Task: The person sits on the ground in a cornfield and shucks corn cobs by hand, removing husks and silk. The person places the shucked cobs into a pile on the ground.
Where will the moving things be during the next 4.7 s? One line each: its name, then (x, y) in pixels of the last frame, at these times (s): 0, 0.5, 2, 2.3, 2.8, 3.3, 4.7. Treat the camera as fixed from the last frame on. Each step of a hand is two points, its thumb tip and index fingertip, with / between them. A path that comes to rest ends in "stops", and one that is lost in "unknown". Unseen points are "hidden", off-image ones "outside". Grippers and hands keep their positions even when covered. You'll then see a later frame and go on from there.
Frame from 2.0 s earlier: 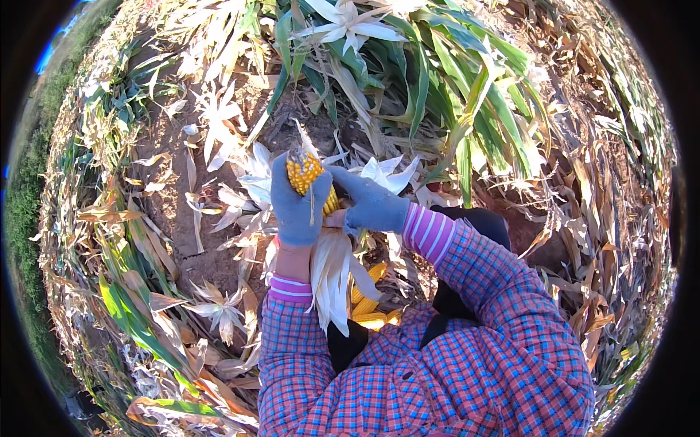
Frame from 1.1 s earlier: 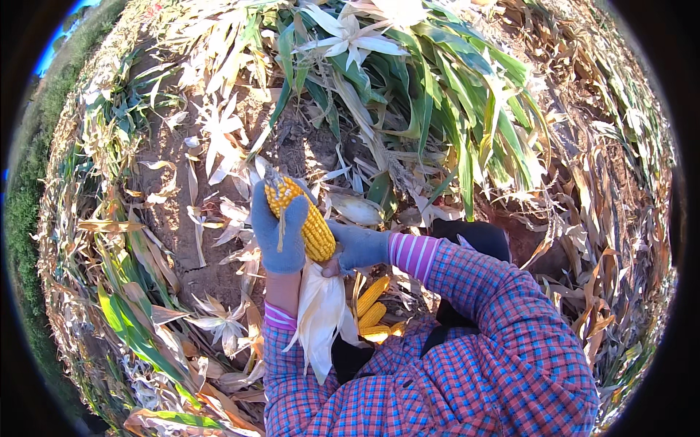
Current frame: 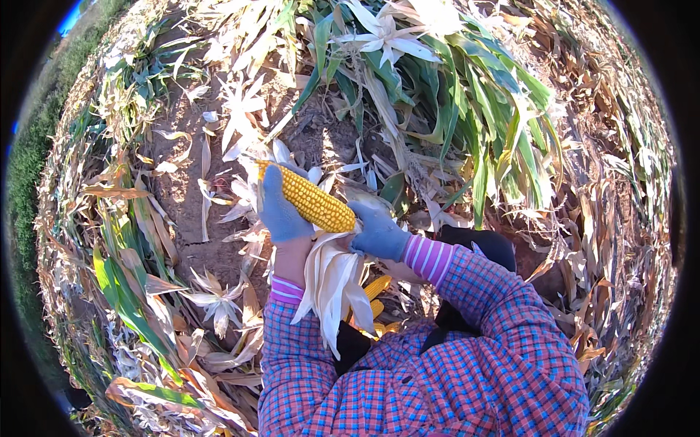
yellow corn cob: (308, 199) (325, 159) (360, 238) (357, 233) (352, 228) (361, 241) (389, 228)
pale corn husk: (331, 282) (344, 253) (354, 155) (346, 157) (338, 177) (349, 160) (403, 115)
left hand: (268, 170)/(281, 166) (333, 173)/(332, 160) (367, 217)/(374, 195) (362, 207)/(368, 190) (364, 208)/(351, 185) (382, 221)/(364, 201) (391, 212)/(399, 197)
right hand: (341, 240)/(338, 210) (354, 215)/(361, 180) (376, 192)/(376, 150) (376, 203)/(366, 181) (370, 201)/(369, 195) (353, 197)/(359, 164) (398, 124)/(377, 126)

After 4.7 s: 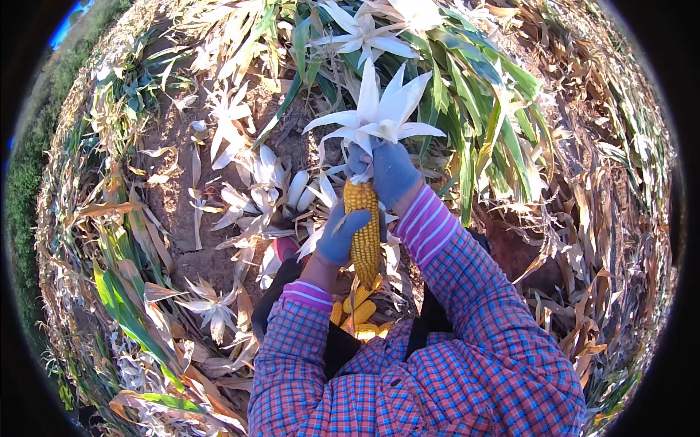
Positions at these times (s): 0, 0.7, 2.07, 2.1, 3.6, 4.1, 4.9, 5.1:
yellow corn cob: (363, 232) (371, 226) (295, 205) (300, 203) (553, 273) (518, 249) (283, 372) (311, 396)
pale corn husk: (374, 116) (395, 106) (342, 293) stops
left hand: (364, 215)/(374, 199) (379, 227)/(385, 214) (272, 193)/(287, 183) (281, 192)/(291, 181) outside/(435, 417) outside (287, 372)/(282, 368) (311, 394)/(317, 395)
right hand: (365, 126)/(346, 130) (379, 118)/(367, 129) (312, 219)/(310, 202) (311, 222)/(309, 199) (551, 283)/(548, 286) (519, 260)/(512, 261) (379, 239)/(372, 229) (402, 230)/(395, 222)

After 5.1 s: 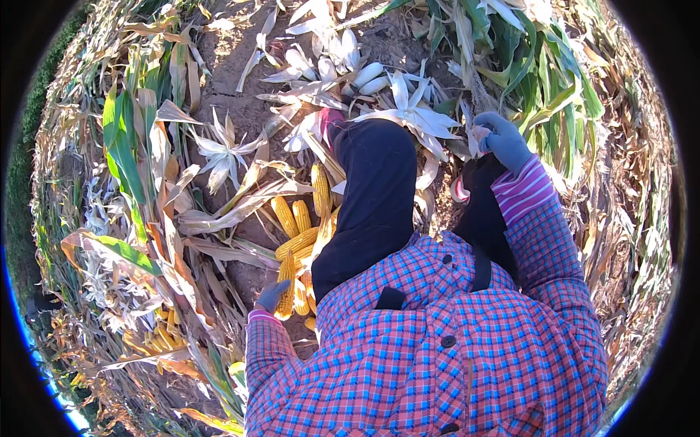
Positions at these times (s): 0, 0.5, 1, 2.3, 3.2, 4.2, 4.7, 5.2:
yellow corn cob: (284, 286) (287, 337) (272, 275) hidden hidden hidden hidden hidden
left hand: (287, 283)/(291, 287) (284, 326)/(276, 324) (268, 268)/(277, 270) (287, 233)/(290, 218) (325, 202)/(282, 170) (314, 211)/(270, 182) (303, 210)/(262, 186) (298, 216)/(258, 193)
right hand: (480, 129)/(475, 121) (472, 135)/(471, 129) (477, 135)/(477, 130) (495, 160)/(495, 148) (513, 172)/(511, 160) (485, 188)/(484, 184) (474, 188)/(473, 183) (490, 174)/(490, 170)

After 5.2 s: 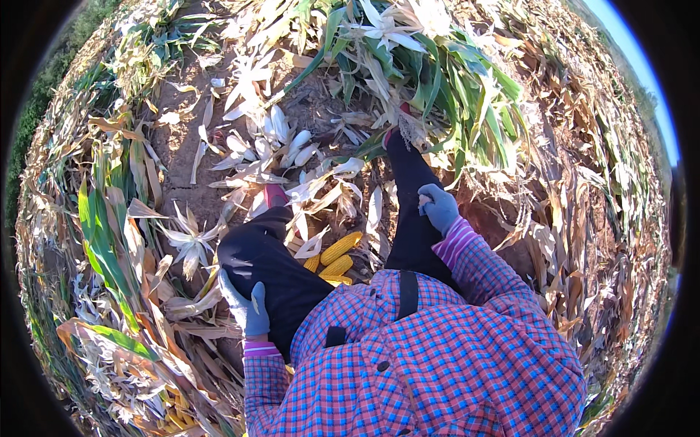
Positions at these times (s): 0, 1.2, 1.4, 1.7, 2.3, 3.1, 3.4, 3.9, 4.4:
left hand: (257, 283)/(221, 270) (307, 375)/(310, 363) outside unknown
right hand: (420, 197)/(419, 193) (413, 225)/(411, 219) (409, 228)/(407, 223) (406, 229)/(406, 223) (405, 225)/(403, 221) (392, 191)/(392, 184) (352, 186)/(349, 169) (343, 213)/(340, 177) (383, 172)/(385, 162)

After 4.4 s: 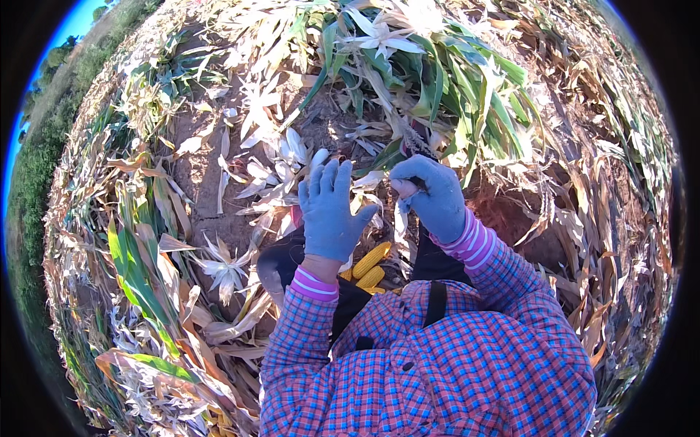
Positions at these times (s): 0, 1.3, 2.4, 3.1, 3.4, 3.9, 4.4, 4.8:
left hand: (369, 204)/(347, 159) (414, 277)/(426, 257) (389, 263)/(393, 241) (387, 248)/(386, 221) (381, 231)/(375, 209) (372, 224)/(370, 215) (403, 235)/(400, 215) (400, 227)/(397, 222)
right hand: (395, 187)/(395, 177) (386, 253)/(380, 244) (380, 267)/(372, 249) (415, 197)/(410, 196) (423, 188)/(420, 190) (410, 211)/(397, 190) (384, 244)/(370, 231) (383, 245)/(367, 233)

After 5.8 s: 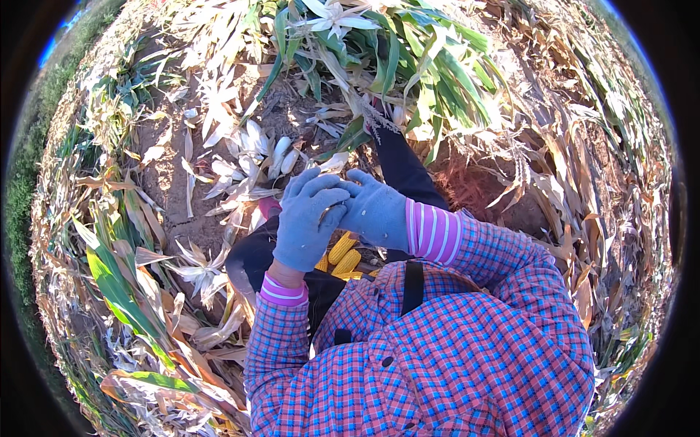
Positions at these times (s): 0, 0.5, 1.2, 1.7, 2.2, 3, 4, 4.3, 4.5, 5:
left hand: (339, 208)/(342, 195) (310, 194)/(301, 188) (364, 218)/(357, 205) (320, 201)/(316, 201) (379, 240)/(378, 223) (305, 202)/(303, 204) (341, 210)/(319, 175) (348, 217)/(335, 180) (349, 221)/(340, 185) (352, 221)/(344, 187)
right hand: (355, 233)/(323, 224) (360, 227)/(334, 212) (354, 229)/(336, 217) (355, 229)/(331, 213) (355, 233)/(336, 214) (355, 217)/(345, 197) (344, 183)/(340, 171) (338, 195)/(334, 180) (343, 190)/(342, 182) (345, 195)/(339, 185)

